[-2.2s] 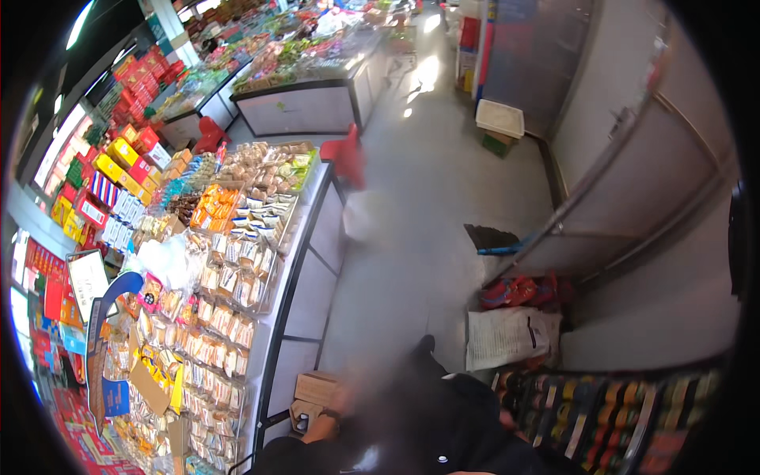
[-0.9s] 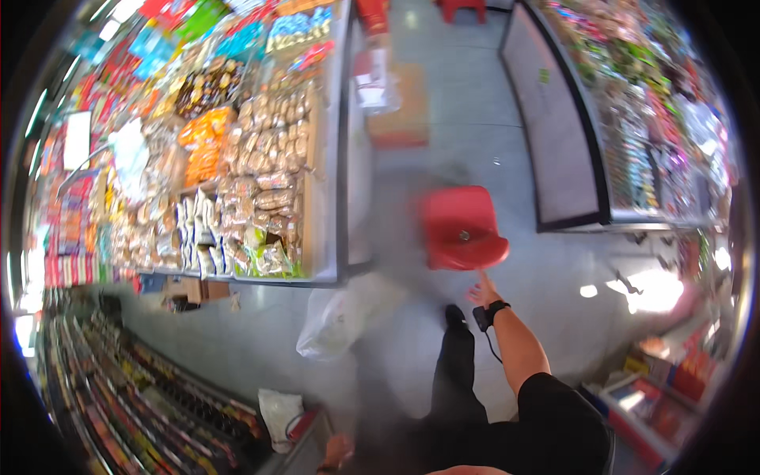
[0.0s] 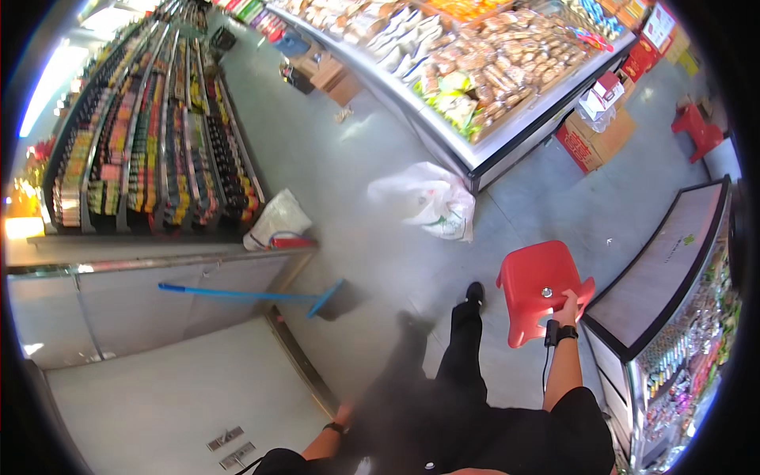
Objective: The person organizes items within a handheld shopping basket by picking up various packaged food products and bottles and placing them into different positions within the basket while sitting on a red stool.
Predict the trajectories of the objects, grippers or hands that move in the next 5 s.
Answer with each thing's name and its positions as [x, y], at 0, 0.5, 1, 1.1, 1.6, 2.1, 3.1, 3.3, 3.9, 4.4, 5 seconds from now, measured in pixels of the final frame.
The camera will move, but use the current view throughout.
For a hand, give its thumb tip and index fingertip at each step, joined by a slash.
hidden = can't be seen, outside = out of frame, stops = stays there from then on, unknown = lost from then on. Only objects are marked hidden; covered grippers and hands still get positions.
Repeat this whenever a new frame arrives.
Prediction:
red plastic stool: [540, 289] [451, 302] [261, 247] [241, 216] [215, 133] [219, 77] [205, 49] [203, 40] [203, 29] [205, 20] [204, 16]
left hand: [359, 401]/[359, 399] [359, 358]/[366, 358] [274, 284]/[288, 273] [255, 266]/[266, 257] [225, 203]/[234, 202] [187, 113]/[191, 111] [201, 81]/[203, 83] [185, 54]/[187, 54] [208, 70]/[210, 72] [202, 41]/[205, 41] [209, 33]/[211, 33]
right hand: [557, 297]/[562, 289] [472, 355]/[479, 336] [257, 286]/[248, 271] [236, 236]/[228, 225] [201, 128]/[199, 118] [205, 75]/[205, 69] [195, 39]/[197, 36] [194, 31]/[195, 29] [195, 20]/[195, 19] [197, 11]/[198, 10] [199, 6]/[199, 6]

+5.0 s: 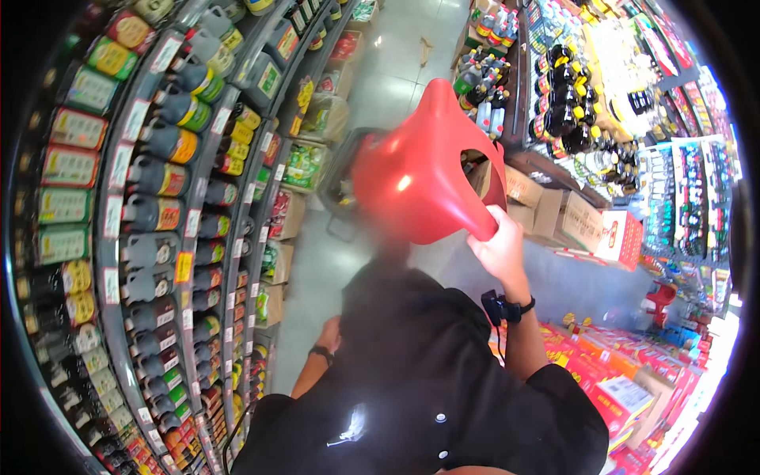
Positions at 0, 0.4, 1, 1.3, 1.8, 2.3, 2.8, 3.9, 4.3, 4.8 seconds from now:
red plastic stool: [425, 170] [433, 78] [416, 47] [413, 52] [421, 48] [413, 71] stops
dark gray shopping basket: [350, 176] [350, 176] [350, 176] [350, 176] [350, 176] [350, 176] [350, 176] [350, 176] [350, 176] [381, 169]
left hand: [341, 310]/[346, 310] [344, 217]/[347, 217] [416, 231]/[419, 233] [428, 205]/[432, 210] [463, 172]/[466, 180] [463, 123]/[462, 127] [432, 94]/[438, 105] [458, 41]/[459, 59] [439, 90]/[434, 100] [441, 90]/[440, 93]
right hand: [477, 228]/[484, 213] [473, 99]/[475, 87] [437, 27]/[439, 25] [423, 40]/[426, 41] [437, 26]/[438, 26] [464, 75]/[461, 80] [436, 43]/[442, 45] [386, 23]/[387, 26] [389, 122]/[387, 133] [386, 150]/[386, 153]

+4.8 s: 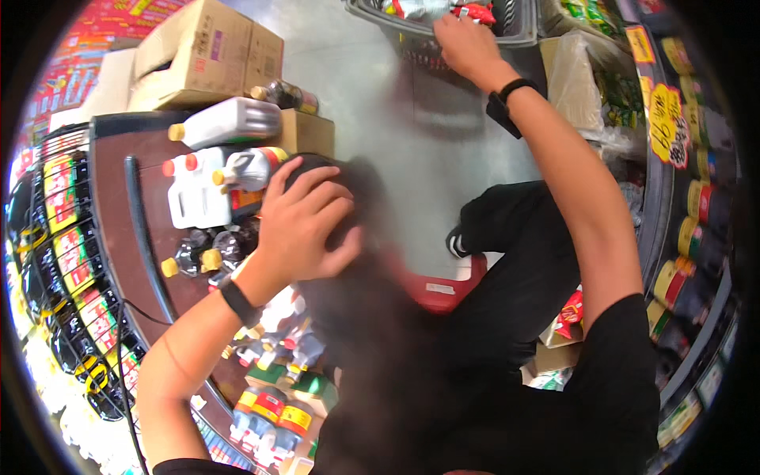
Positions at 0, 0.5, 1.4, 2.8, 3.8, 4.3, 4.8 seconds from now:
dark gray shopping basket: [442, 24] outside [464, 58] [477, 95] stops
white and red pouch: hidden hidden hidden [484, 103] [544, 83] [542, 79] [592, 140]
left hand: [347, 224]/[344, 208] [329, 229]/[330, 227] [366, 199]/[367, 194] [481, 67]/[480, 74] [529, 35]/[543, 43] [540, 60]/[541, 55] [534, 135]/[526, 125]
right hand: [448, 46]/[446, 37] [439, 38]/[439, 38] [458, 148]/[460, 148] [503, 149]/[520, 75] [562, 69]/[530, 64] [528, 123]/[584, 74] [607, 149]/[613, 132]

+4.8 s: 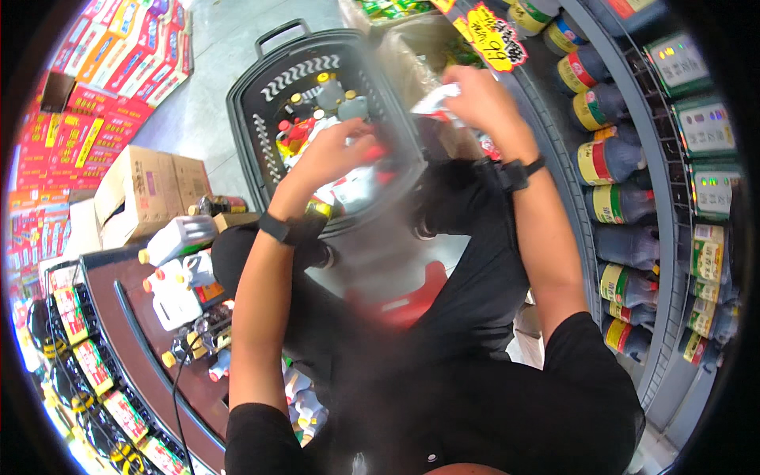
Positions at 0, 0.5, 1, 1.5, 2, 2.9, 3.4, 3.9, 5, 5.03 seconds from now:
white and red pouch: hidden hidden hidden hidden hidden [323, 101] [292, 111] [304, 101] stops
left hand: [373, 134]/[372, 130] [350, 152]/[345, 141] [354, 165]/[353, 161] [371, 196]/[379, 179] [365, 195]/[375, 189] [307, 103]/[295, 102] [297, 90]/[307, 85] [290, 85]/[300, 76] [307, 93]/[317, 81] [309, 94]/[318, 82]
right hand: [453, 99]/[452, 82] [461, 187]/[438, 162] [487, 340]/[487, 239] [411, 83]/[400, 78] [391, 36]/[380, 36] [357, 86]/[339, 95] [315, 147]/[304, 98] [317, 140]/[324, 107] [337, 125]/[333, 119] [336, 123]/[333, 118]

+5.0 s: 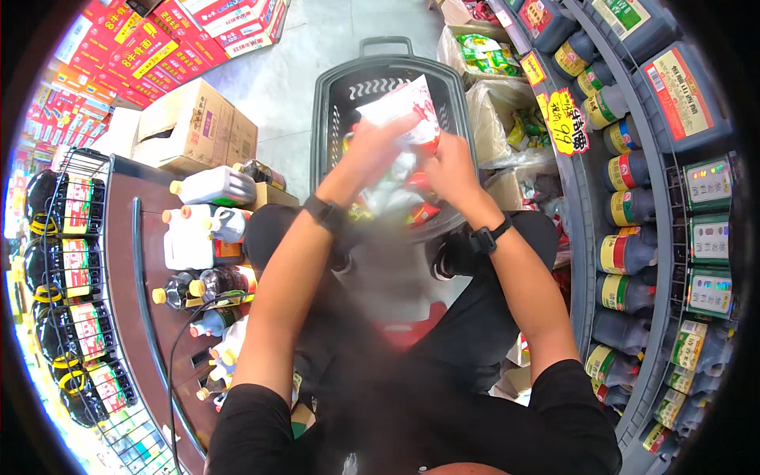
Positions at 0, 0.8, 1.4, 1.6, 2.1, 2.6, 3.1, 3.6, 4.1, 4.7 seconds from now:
white and red pouch: [401, 113] [403, 122] [423, 113] [474, 120] hidden hidden hidden hidden hidden hidden
white and red pouch: hidden hidden hidden hidden hidden hidden [386, 154] [429, 130] [412, 119] [407, 117]
left hand: [412, 110]/[420, 103] [413, 108]/[420, 97] [407, 108]/[422, 111] [425, 140]/[423, 133] [406, 179]/[412, 169] [387, 188]/[391, 185] [365, 183]/[393, 175] [396, 123]/[405, 117] [398, 96]/[409, 107] [387, 89]/[403, 100]
right hand: [418, 144]/[415, 138] [403, 151]/[418, 128] [436, 119]/[436, 120] [477, 126]/[485, 115] [522, 152]/[526, 145] [393, 175]/[403, 160] [408, 138]/[412, 139] [455, 91]/[435, 95] [422, 100]/[408, 97] [415, 90]/[415, 88]

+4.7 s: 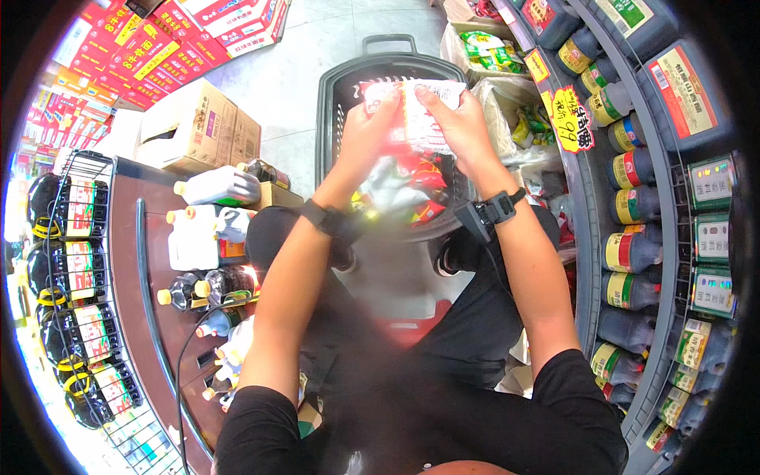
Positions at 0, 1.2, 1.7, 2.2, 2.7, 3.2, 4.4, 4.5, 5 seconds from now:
white and red pouch: [412, 115] [407, 114] [412, 112] [409, 114] [430, 119] hidden hidden hidden hidden
red and yellow packet: hidden hidden hidden hidden hidden [426, 171] [420, 136] [430, 124] [413, 110]
left hand: [392, 87]/[408, 98] [376, 85]/[396, 92] [398, 94]/[404, 94] [397, 98]/[399, 97] [410, 116]/[412, 135] [401, 158]/[395, 151] [400, 143]/[391, 98] [406, 122]/[406, 96] [393, 93]/[409, 100]
right hand: [420, 88]/[420, 86] [436, 84]/[429, 85] [438, 81]/[434, 84] [439, 83]/[433, 95] [446, 97]/[450, 90] [540, 148]/[546, 145] [448, 107]/[434, 111] [466, 89]/[449, 88] [438, 78]/[413, 90]

